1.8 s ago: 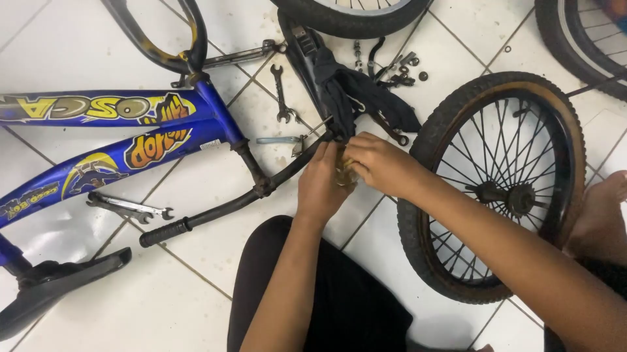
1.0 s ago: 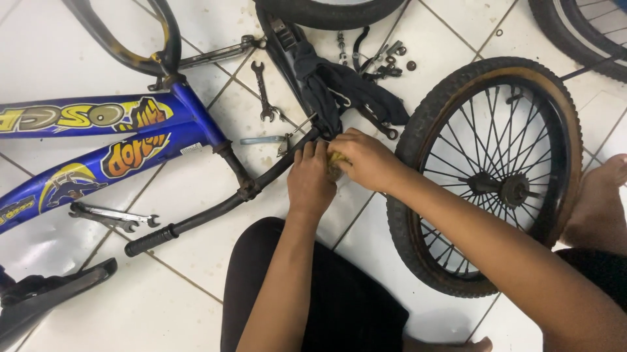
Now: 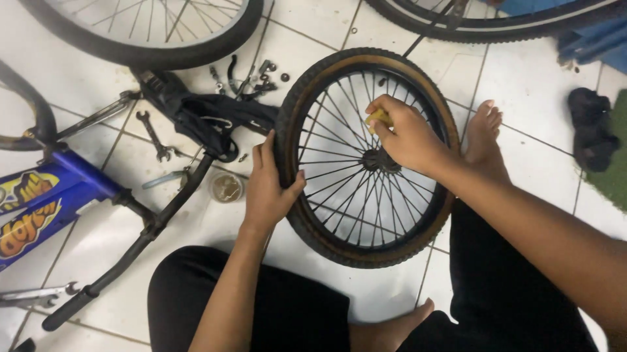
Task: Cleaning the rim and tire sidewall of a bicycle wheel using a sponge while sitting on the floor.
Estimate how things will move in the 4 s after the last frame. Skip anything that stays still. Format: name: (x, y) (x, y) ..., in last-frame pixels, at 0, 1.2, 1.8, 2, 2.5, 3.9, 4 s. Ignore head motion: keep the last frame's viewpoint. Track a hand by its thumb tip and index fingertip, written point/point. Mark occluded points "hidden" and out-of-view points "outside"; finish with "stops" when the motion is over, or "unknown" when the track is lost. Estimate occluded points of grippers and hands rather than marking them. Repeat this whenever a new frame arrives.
small yellow sponge: (378, 118) (394, 79) (361, 84) (392, 83) (385, 78) (355, 85) (332, 93)
black-spoked bicycle wheel with tan sidewall: (366, 158) (376, 169) stops
left hand: (304, 177)/(273, 131) (304, 145)/(264, 118) (304, 142)/(277, 126) (304, 141)/(278, 125) (306, 143)/(279, 124) (302, 154)/(281, 120) (301, 154)/(281, 120)
right hand: (374, 122)/(368, 114) (391, 84)/(391, 75) (358, 92)/(358, 87) (390, 84)/(390, 81) (382, 79)/(382, 76) (352, 85)/(349, 85) (333, 97)/(329, 97)

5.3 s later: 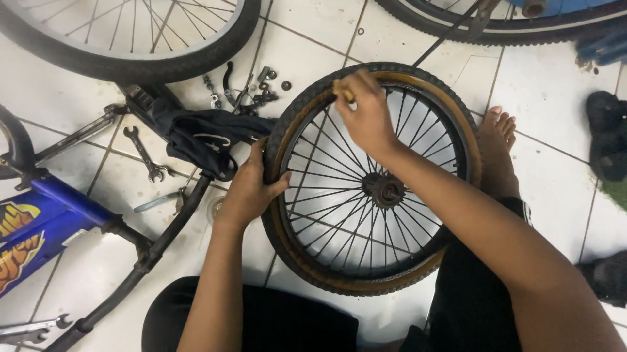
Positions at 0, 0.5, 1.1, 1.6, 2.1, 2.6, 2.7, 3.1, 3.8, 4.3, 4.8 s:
small yellow sponge: (342, 91) (305, 112) (327, 93) (313, 105) (308, 113) (297, 124) (317, 107) (297, 124) (318, 104) (303, 115) (304, 116)
left hand: (286, 179)/(266, 142) (288, 193)/(269, 153) (283, 198)/(265, 144) (288, 186)/(266, 127) (289, 180)/(266, 125) (286, 185)/(266, 131) (286, 192)/(263, 133) (291, 192)/(268, 134) (289, 196)/(266, 138) (286, 184)/(264, 135) (297, 190)/(273, 144)
right hand: (342, 93)/(339, 93) (308, 117)/(305, 114) (329, 96)/(325, 98) (318, 111)/(314, 113) (311, 119)/(308, 120) (303, 128)/(299, 135) (319, 112)/(316, 117) (303, 128)/(300, 134) (321, 109)/(319, 113) (309, 118)/(304, 123) (310, 121)/(305, 123)

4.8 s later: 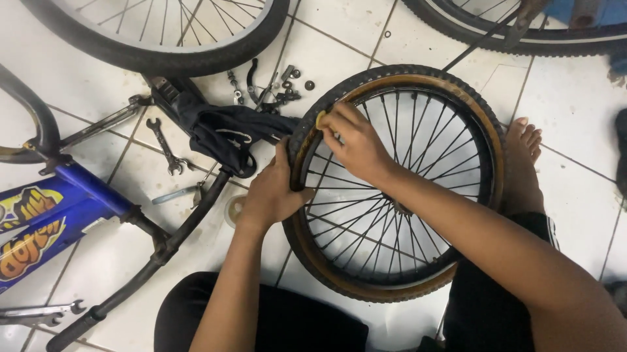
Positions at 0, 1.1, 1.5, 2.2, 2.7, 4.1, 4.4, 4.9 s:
small yellow sponge: (320, 120) (326, 112) (338, 107) (333, 110) (324, 113) (370, 98) (345, 109) (350, 109)
black-spoked bicycle wheel with tan sidewall: (394, 183) (388, 184) (389, 185) (390, 183) (389, 181) (385, 196) stops
left hand: (310, 194)/(287, 147) (302, 193)/(279, 139) (303, 191)/(283, 142) (302, 195)/(281, 144) (298, 195)/(275, 143) (302, 182)/(287, 138) (310, 174)/(289, 114) (302, 184)/(279, 147)
right hand: (326, 126)/(322, 127) (330, 118)/(327, 120) (339, 112)/(336, 115) (333, 113)/(331, 114) (325, 119)/(324, 120) (366, 101)/(368, 101) (344, 112)/(343, 116) (344, 111)/(344, 110)

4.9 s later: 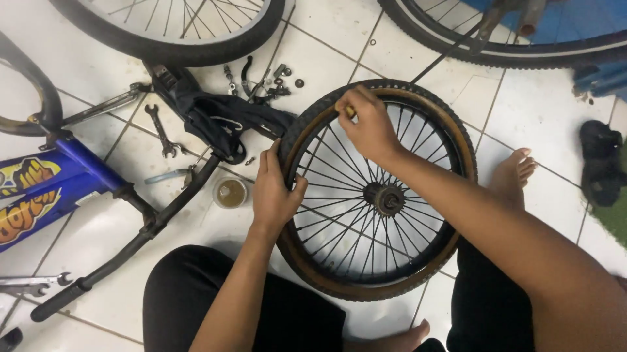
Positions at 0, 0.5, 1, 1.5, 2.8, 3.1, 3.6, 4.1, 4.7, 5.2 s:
small yellow sponge: (348, 110) (366, 105) (379, 96) (353, 106) (367, 100) (308, 136) (309, 138) (326, 123) (321, 126) (343, 110)
left hand: (299, 177)/(279, 141) (299, 177)/(284, 135) (300, 191)/(280, 134) (299, 191)/(286, 146) (299, 184)/(289, 133) (299, 185)/(289, 133) (300, 184)/(290, 132) (297, 193)/(283, 154) (295, 201)/(276, 157) (295, 191)/(283, 151)
right hand: (342, 112)/(342, 110) (362, 103)/(359, 103) (377, 101)/(377, 97) (350, 109)/(349, 108) (366, 102)/(364, 106) (312, 142)/(310, 143) (312, 141)/(309, 142) (328, 125)/(325, 127) (324, 128)/(322, 130) (344, 115)/(342, 119)

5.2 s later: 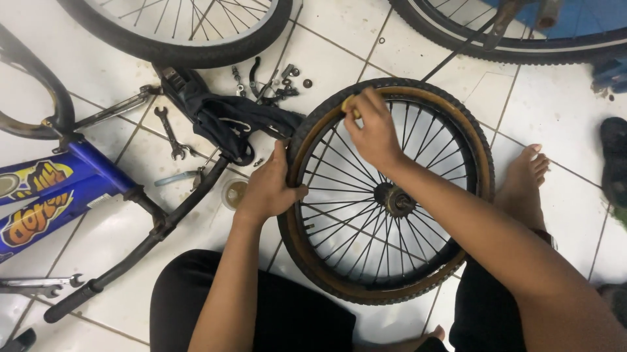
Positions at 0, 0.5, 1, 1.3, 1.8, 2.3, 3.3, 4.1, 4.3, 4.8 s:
small yellow sponge: (350, 106) (370, 99) (372, 97) (323, 124) (329, 120) (366, 101) (359, 100) (355, 103) (333, 115) (322, 124)
left hand: (301, 188)/(289, 148) (303, 187)/(291, 139) (301, 187)/(290, 136) (305, 185)/(292, 135) (297, 199)/(278, 148) (299, 184)/(280, 157) (302, 203)/(282, 154) (298, 189)/(284, 167) (304, 190)/(287, 165) (306, 205)/(287, 171)
right hand: (351, 111)/(348, 115) (366, 101)/(366, 104) (372, 100)/(372, 102) (326, 128)/(324, 131) (332, 125)/(331, 129) (364, 106)/(364, 107) (358, 104)/(357, 107) (353, 107)/(354, 111) (334, 118)/(335, 123) (326, 131)/(326, 135)

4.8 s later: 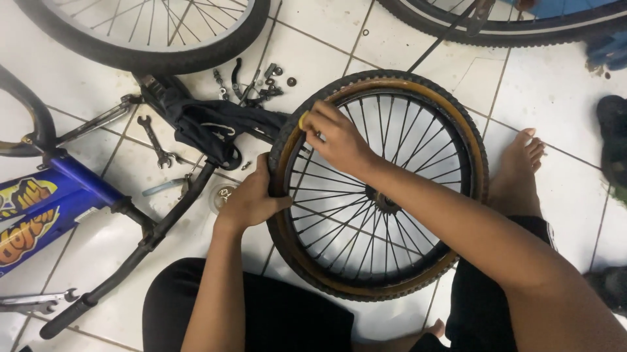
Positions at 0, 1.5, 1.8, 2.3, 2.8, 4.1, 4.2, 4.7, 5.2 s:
small yellow sponge: (304, 120) (341, 92) (336, 97) (359, 86) (352, 83) (356, 85) (358, 89) (346, 86) (333, 95)
left hand: (294, 204)/(273, 170) (290, 206)/(267, 160) (287, 198)/(267, 152) (287, 201)/(267, 161) (289, 204)/(262, 160) (288, 191)/(272, 148) (289, 193)/(271, 148) (289, 195)/(267, 142) (291, 186)/(272, 141)
right hand: (309, 127)/(309, 132) (343, 97)/(342, 99) (337, 101)/(337, 104) (358, 87)/(354, 90) (351, 88)/(349, 88) (354, 92)/(353, 88) (354, 95)/(352, 90) (345, 88)/(345, 91) (332, 101)/(332, 104)

